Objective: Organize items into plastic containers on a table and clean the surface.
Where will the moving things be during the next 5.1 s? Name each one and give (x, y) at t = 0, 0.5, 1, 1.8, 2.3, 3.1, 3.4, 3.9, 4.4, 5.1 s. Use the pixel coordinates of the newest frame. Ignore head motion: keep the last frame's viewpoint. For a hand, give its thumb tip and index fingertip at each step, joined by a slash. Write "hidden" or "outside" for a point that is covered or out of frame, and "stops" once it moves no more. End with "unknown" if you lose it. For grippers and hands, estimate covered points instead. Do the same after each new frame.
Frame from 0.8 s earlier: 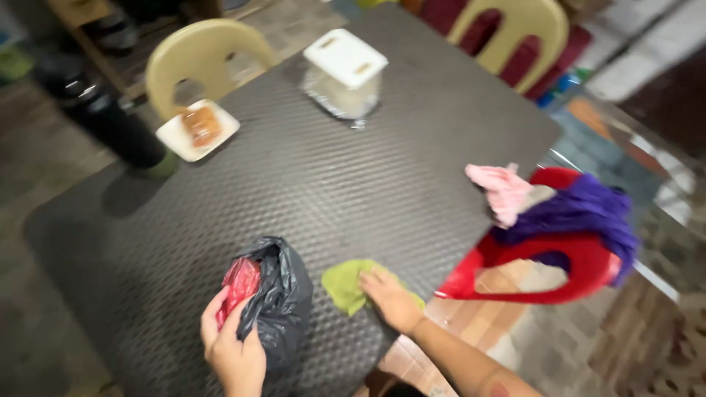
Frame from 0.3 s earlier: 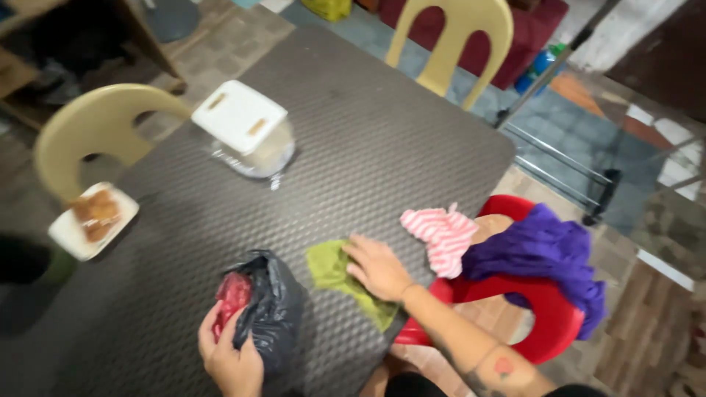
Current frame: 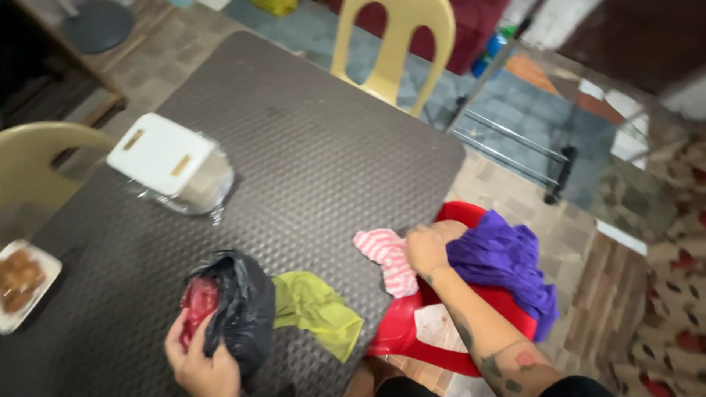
green cleaning cloth: (316, 311) (316, 311) (316, 311) (302, 295) (441, 146) (420, 146) (336, 176) (262, 123) (292, 60) (294, 61)
pink and white striped cloth: (389, 257) (521, 294) (551, 313) (507, 277) hidden hidden hidden hidden hidden hidden
white-lidded plastic container with wrapped plate: (171, 165) (171, 165) (171, 165) (171, 165) (171, 165) (164, 147) (158, 148) (166, 151) stops
black plastic bag with red contents: (228, 309) (241, 291) (237, 315) (201, 330) (212, 284) stops
left hand: (221, 331)/(211, 312) (228, 313)/(221, 297) (220, 339)/(212, 323) (185, 356)/(171, 339) (202, 296)/(191, 284) (220, 138)/(138, 139) (198, 145)/(119, 148) (217, 161)/(150, 144) stops
right hand: (409, 242)/(411, 239) (554, 277)/(542, 267) (600, 286)/(613, 287) (278, 326)/(266, 301) (418, 138)/(429, 121) (398, 151)/(398, 134) (323, 185)/(313, 171) (249, 132)/(235, 115) (271, 57)/(273, 39) (276, 60)/(277, 43)

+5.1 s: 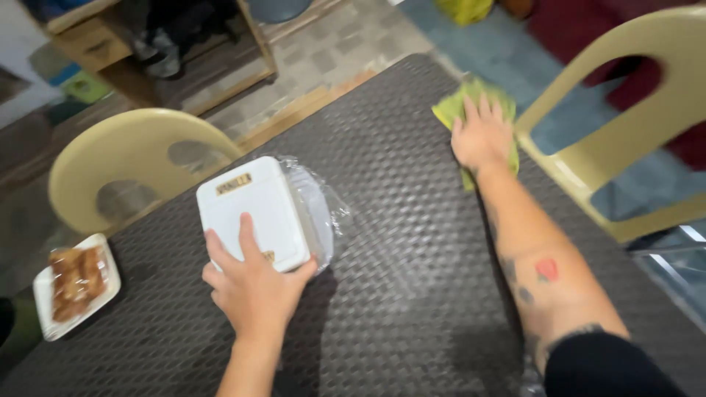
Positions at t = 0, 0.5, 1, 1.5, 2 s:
green cleaning cloth: (477, 121) (467, 341) (609, 308) outside outside
white-lidded plastic container with wrapped plate: (263, 216) (411, 124) (411, 134) stops
left hand: (313, 262)/(244, 212) (465, 152)/(394, 102) (342, 377)/(305, 312) outside outside
right hand: (456, 119)/(468, 96) (447, 373)/(442, 331) (578, 306)/(603, 282) outside outside

